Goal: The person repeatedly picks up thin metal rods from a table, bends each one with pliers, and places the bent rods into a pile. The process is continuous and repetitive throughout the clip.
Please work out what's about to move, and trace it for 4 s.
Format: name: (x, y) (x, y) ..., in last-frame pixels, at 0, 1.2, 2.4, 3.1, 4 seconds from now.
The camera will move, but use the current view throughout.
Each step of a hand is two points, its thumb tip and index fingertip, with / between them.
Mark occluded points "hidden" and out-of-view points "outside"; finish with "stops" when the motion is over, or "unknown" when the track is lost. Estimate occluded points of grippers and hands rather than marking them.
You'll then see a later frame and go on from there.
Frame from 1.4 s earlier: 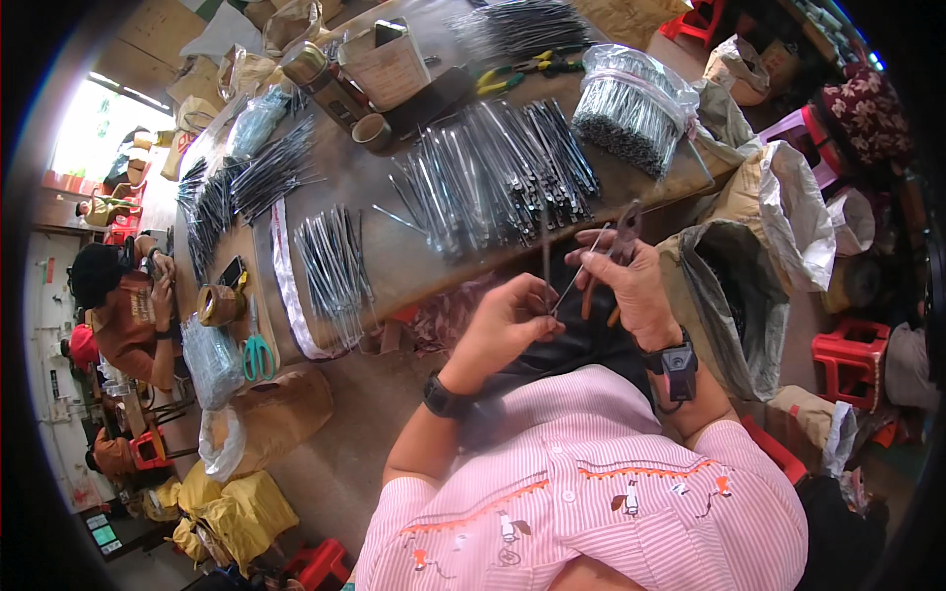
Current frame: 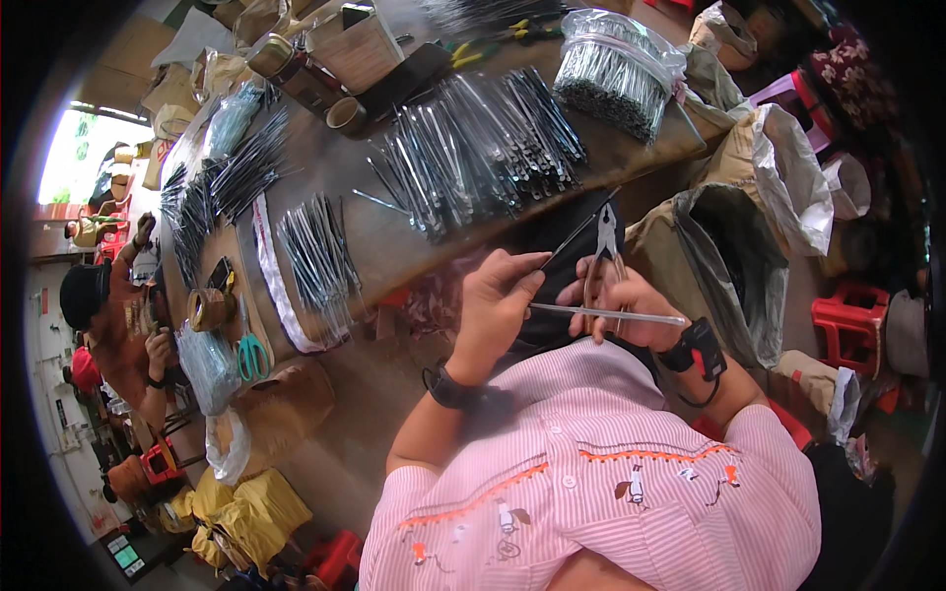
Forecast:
brown-handled pliers: (606, 248) (570, 245) (650, 180) (664, 127) (671, 159)
flat metal rib: (606, 313) (558, 209) hidden hidden hidden
thin metal rod: (579, 229) (545, 216) hidden hidden hidden
flat metal rib: hidden hidden (389, 198) (420, 211) (443, 225)
left hand: (543, 276)/(546, 254) (516, 273)/(502, 243) (387, 228)/(389, 226) (424, 246)/(422, 239) (454, 268)/(447, 256)
right hand: (601, 310)/(583, 283) (590, 273)/(566, 241) (654, 182)/(638, 176) (639, 140)/(650, 142) (661, 138)/(654, 141)

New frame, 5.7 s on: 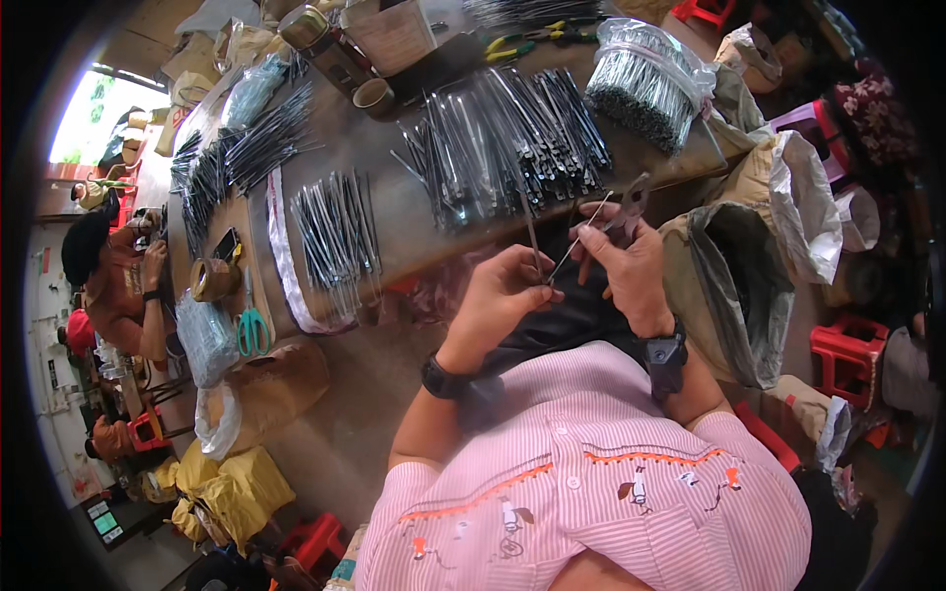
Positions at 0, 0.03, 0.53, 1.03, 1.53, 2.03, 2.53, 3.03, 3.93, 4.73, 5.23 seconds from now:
brown-handled pliers: (622, 222) (620, 224) (616, 223) (625, 229) (623, 247) (589, 261) (588, 261) (627, 228) (639, 203) (623, 214) (618, 213)
flat metal rib: (529, 225) (531, 224) (547, 201) (499, 355) (539, 379) (542, 383) (556, 377) (488, 363) (473, 344) (472, 334) (467, 328)
thin metal rod: (579, 238) (578, 241) (568, 260) (576, 232) (588, 218) (585, 214) (583, 215) (568, 231) (588, 259) (587, 254) (582, 262)
left hand: (550, 289)/(550, 268) (552, 289)/(553, 268) (548, 262)/(561, 267) (550, 262)/(549, 259) (551, 263)/(558, 248) (544, 261)/(553, 247) (547, 262)/(554, 247) (549, 267)/(563, 263) (569, 281)/(581, 272) (566, 284)/(576, 270) (560, 284)/(577, 260)
right hand: (588, 227)/(585, 208) (584, 232)/(581, 212) (578, 234)/(576, 225) (601, 227)/(586, 236) (615, 298)/(590, 262) (613, 300)/(586, 243) (611, 291)/(595, 264) (620, 269)/(606, 253) (611, 232)/(606, 222) (601, 236)/(598, 227) (598, 235)/(595, 230)

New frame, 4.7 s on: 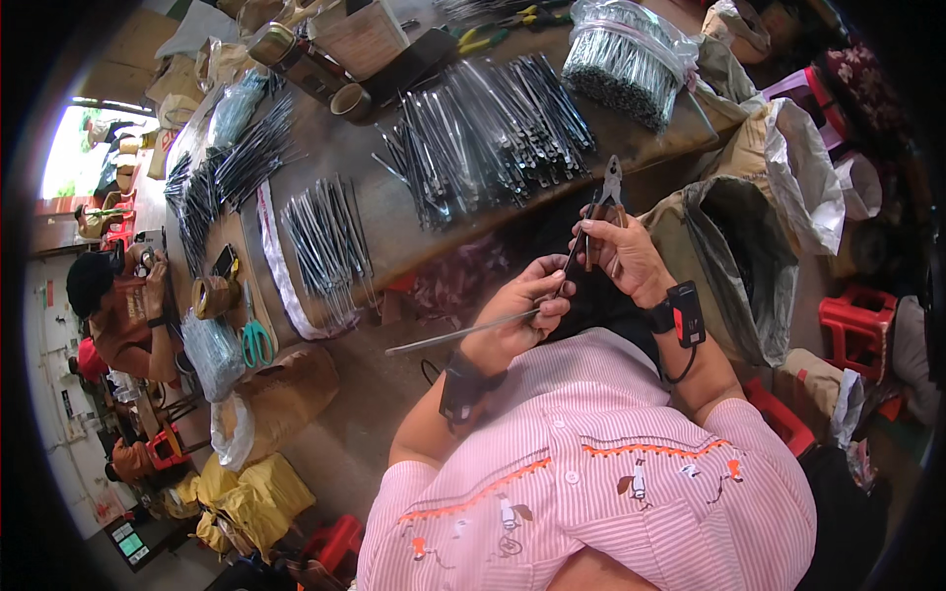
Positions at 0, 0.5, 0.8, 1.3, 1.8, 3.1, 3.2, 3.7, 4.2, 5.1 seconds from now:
brown-handled pliers: (610, 197) (606, 196) (604, 196) (614, 195) (617, 245) (591, 244) (591, 246) (590, 231) (598, 215) (685, 148)
flat metal rib: (464, 331) (460, 325) (456, 322) (466, 329) (522, 380) (555, 240) (561, 222) (360, 240) (350, 228) (350, 228)
thin metal rod: (576, 241) (572, 249) (570, 251) (582, 241) (593, 221) (553, 234) (556, 229) (369, 241) hidden hidden
left hand: (556, 273)/(566, 258) (550, 273)/(566, 247) (551, 271)/(568, 247) (562, 281)/(577, 263) (562, 270)/(571, 253) (534, 279)/(525, 232) (534, 278)/(522, 231) (408, 247)/(402, 235) (386, 228)/(369, 224) (406, 243)/(417, 224)
right hand: (589, 221)/(586, 212) (586, 220)/(583, 215) (582, 221)/(580, 215) (602, 212)/(590, 212) (632, 300)/(600, 259) (614, 279)/(604, 264) (614, 277)/(605, 262) (610, 274)/(580, 241) (616, 260)/(584, 235) (663, 141)/(665, 141)

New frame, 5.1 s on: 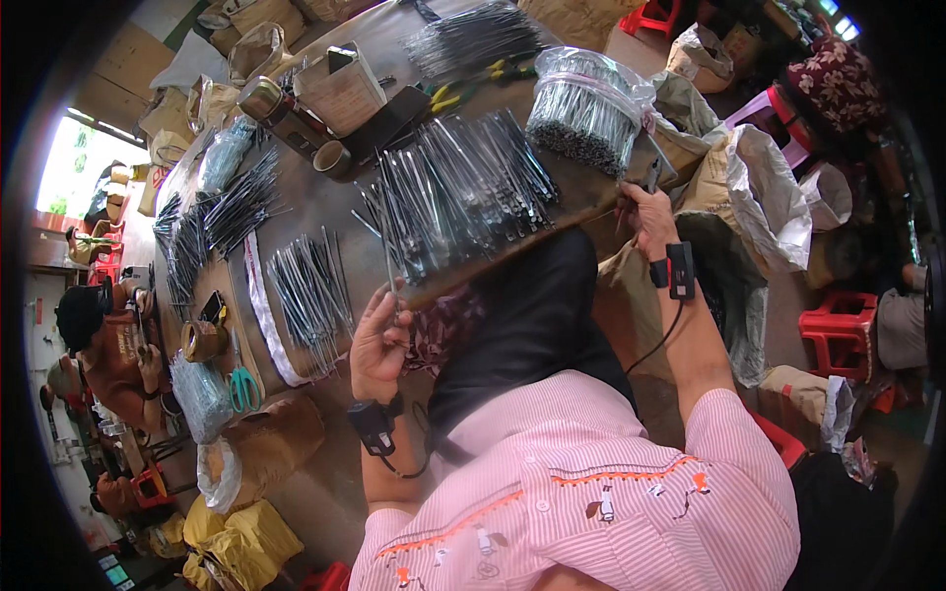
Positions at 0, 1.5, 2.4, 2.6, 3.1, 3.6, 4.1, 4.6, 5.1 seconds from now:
brown-handled pliers: (646, 189) (600, 219) (585, 229) (566, 245) (552, 249) (578, 270) (596, 253) (598, 257) (565, 291)
flat metal rib: (389, 260) (467, 269) (465, 275) (495, 267) (478, 279) (557, 342) (576, 355) (567, 315) (572, 322)
thin metal rod: hidden (584, 206) (533, 269) (532, 286) (520, 295) (530, 269) (552, 267) (552, 267) (542, 263)
left hand: (384, 297)/(394, 279) (480, 327)/(480, 309) (503, 318)/(498, 302) (518, 335)/(519, 313) (501, 296)/(505, 299) (511, 305)/(511, 289) (516, 308)/(520, 290) (523, 310)/(526, 299) (512, 306)/(514, 291)
right hand: (624, 185)/(626, 185) (578, 228)/(575, 224) (553, 245)/(552, 230) (542, 264)/(539, 252) (524, 276)/(526, 262) (584, 299)/(559, 280) (548, 282)/(551, 268) (537, 286)/(549, 260) (570, 327)/(547, 284)

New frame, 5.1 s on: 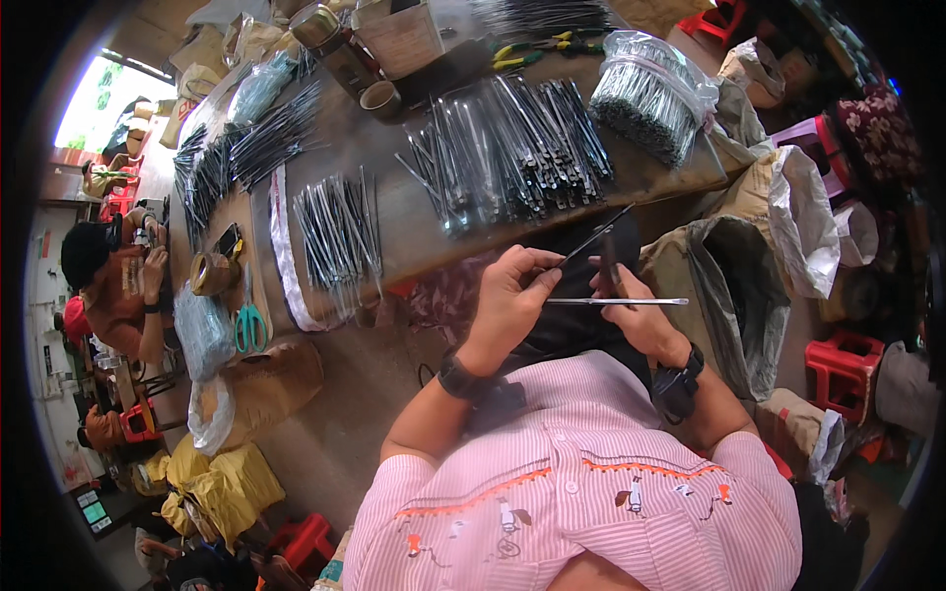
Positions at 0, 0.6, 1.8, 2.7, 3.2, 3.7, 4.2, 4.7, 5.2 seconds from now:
brown-handled pliers: (608, 269) (597, 274) (611, 239) (704, 205) (709, 148) (698, 153) (665, 196) (622, 241) (633, 216)
flat metal rib: (615, 301) (621, 291) (339, 236) hidden hidden hidden hidden hidden hidden
thin metal rod: (594, 236) (596, 236) (340, 240) hidden hidden hidden hidden hidden hidden
flat metal rib: hidden hidden hidden (414, 201) (438, 196) (452, 194) (511, 217) (537, 229) (558, 215)
thin metal rod: hidden hidden hidden hidden hidden (686, 154) (631, 216) (605, 240) (580, 268)
left hand: (556, 274)/(561, 260) (561, 278)/(566, 266) (347, 265)/(334, 266) (411, 242)/(423, 227) (440, 243)/(446, 227) (453, 250)/(458, 233) (532, 271)/(531, 254) (560, 272)/(555, 257) (570, 299)/(569, 277)
right hand: (607, 307)/(591, 259) (616, 301)/(607, 282) (611, 276)/(592, 250) (708, 207)/(692, 197) (683, 155)/(686, 155) (702, 141)/(697, 142) (640, 207)/(640, 197) (585, 252)/(590, 238) (607, 227)/(606, 216)

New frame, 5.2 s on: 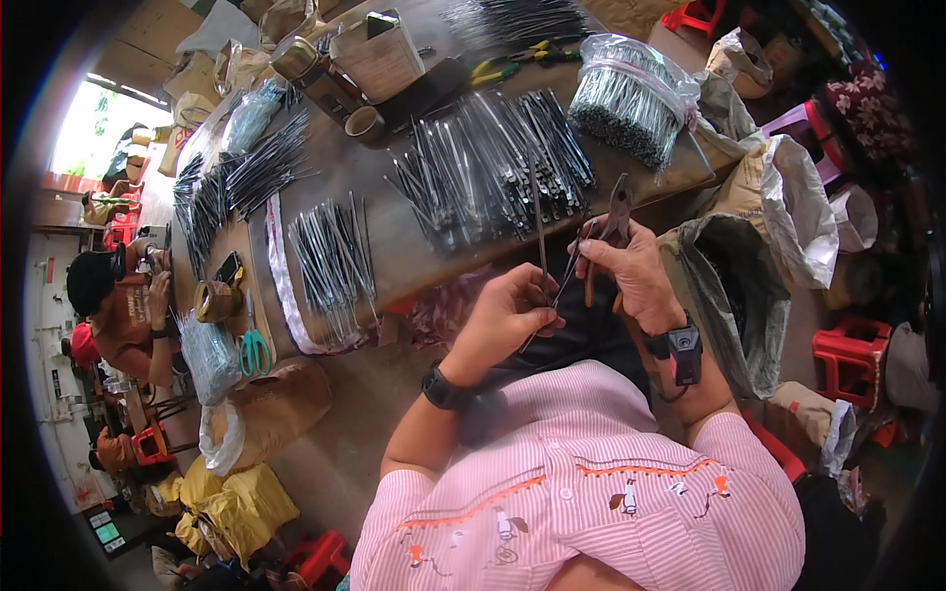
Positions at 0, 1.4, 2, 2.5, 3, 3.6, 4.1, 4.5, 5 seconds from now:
brown-handled pliers: (615, 225) (616, 251) (594, 278) (589, 277) (578, 273) (568, 250) (582, 252) (595, 249) (644, 240)
flat metal rib: (540, 229) (576, 282) (616, 320) (616, 302) (599, 284) (350, 236) (356, 243) stops
thin metal rod: (565, 281) (566, 259) (591, 233) (573, 245) (568, 233) (354, 241) hidden hidden hidden
left hand: (556, 312)/(554, 290) (551, 281)/(551, 275) (544, 279)/(554, 261) (547, 280)/(552, 264) (540, 285)/(542, 272) (360, 272)/(351, 268) (402, 251)/(386, 250) (438, 193)/(426, 204) (427, 195)/(418, 208)
right hand: (588, 238)/(587, 226) (605, 235)/(586, 241) (608, 323)/(584, 261) (608, 303)/(597, 286) (600, 302)/(587, 283) (581, 285)/(560, 259) (588, 286)/(563, 261) (599, 286)/(573, 262) (642, 267)/(620, 246)

